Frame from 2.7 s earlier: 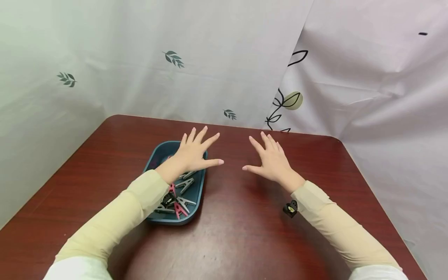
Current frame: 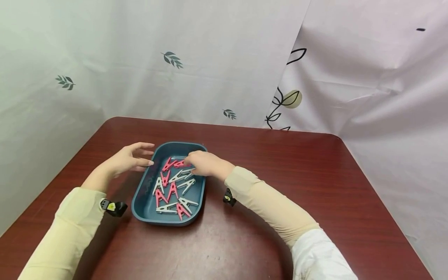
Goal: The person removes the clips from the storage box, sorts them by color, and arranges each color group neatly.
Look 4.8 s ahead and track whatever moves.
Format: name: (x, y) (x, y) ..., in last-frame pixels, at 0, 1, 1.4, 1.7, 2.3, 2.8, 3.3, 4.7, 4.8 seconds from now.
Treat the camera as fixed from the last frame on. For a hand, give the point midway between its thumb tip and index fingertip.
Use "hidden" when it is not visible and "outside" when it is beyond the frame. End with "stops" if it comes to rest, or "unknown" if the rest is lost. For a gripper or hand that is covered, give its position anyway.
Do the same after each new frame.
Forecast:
white clothespin: (187, 173) (187, 174) (186, 173) (188, 169) (191, 160) (197, 158) (212, 151) (222, 165) (222, 165)
right hand: (182, 171) (187, 172) (185, 171) (184, 169) (185, 162) (191, 156) (209, 146) (219, 163) (219, 163)

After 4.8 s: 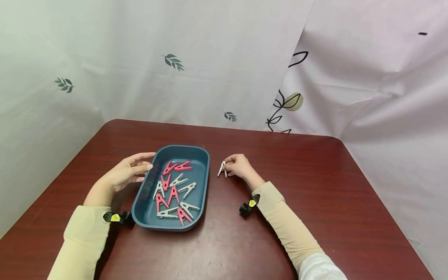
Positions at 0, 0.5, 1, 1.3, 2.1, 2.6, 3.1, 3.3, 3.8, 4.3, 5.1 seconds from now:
white clothespin: (188, 189) (188, 189) (188, 189) (188, 189) (186, 191) (185, 190) (184, 185) (183, 182) (190, 169) (207, 161) (222, 186)
right hand: (219, 166) (218, 159) (199, 168) (188, 181) (184, 193) (185, 188) (178, 186) (175, 185) (186, 170) (204, 158) (220, 182)

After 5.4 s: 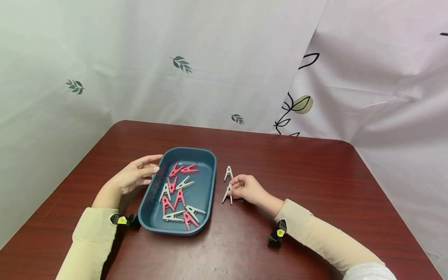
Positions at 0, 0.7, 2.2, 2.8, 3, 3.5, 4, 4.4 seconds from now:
white clothespin: (194, 212) (194, 212) (194, 212) (189, 208) (188, 208) (187, 209) (188, 206) (188, 202)
right hand: (226, 192) (230, 191) (185, 205) (188, 212) (188, 213) (186, 215) (187, 210) (182, 203)

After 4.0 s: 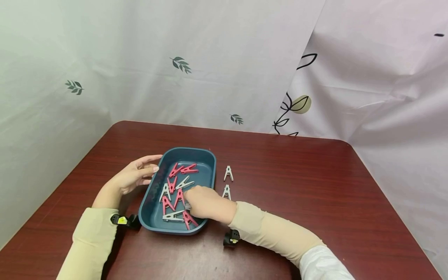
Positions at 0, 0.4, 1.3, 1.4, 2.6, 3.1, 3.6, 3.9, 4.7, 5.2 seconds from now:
white clothespin: (188, 206) (189, 201) (209, 186) (213, 188) (227, 219) stops
right hand: (187, 209) (183, 203) (203, 183) (207, 183) (222, 215) (222, 216) (223, 210) (213, 204) (172, 214) (161, 222)

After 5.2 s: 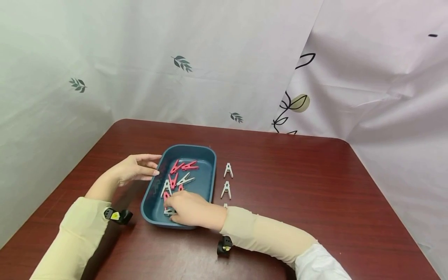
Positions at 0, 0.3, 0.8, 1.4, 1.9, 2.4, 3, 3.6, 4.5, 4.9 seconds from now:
white clothespin: (169, 212) (170, 212) (170, 212) (170, 207) (171, 201) (188, 185) (212, 176) (229, 171) (240, 169) (240, 171)
right hand: (163, 216) (164, 218) (166, 215) (164, 210) (164, 205) (181, 186) (207, 173) (226, 168) (238, 167) (239, 167)

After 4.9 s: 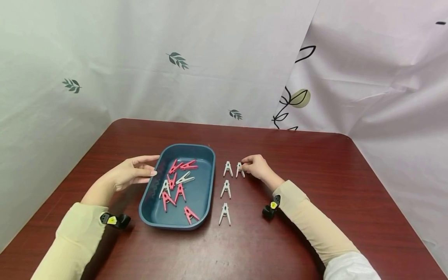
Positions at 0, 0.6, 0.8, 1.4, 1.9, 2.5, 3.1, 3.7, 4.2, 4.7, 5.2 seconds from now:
white clothespin: (184, 179) (184, 179) (184, 179) (184, 179) (184, 179) (184, 179) (180, 181) (181, 179) (181, 172) (189, 163) (201, 161)
right hand: (238, 166) (235, 159) (227, 158) (200, 169) (186, 178) (180, 180) (176, 181) (175, 180) (176, 173) (182, 162) (197, 158)

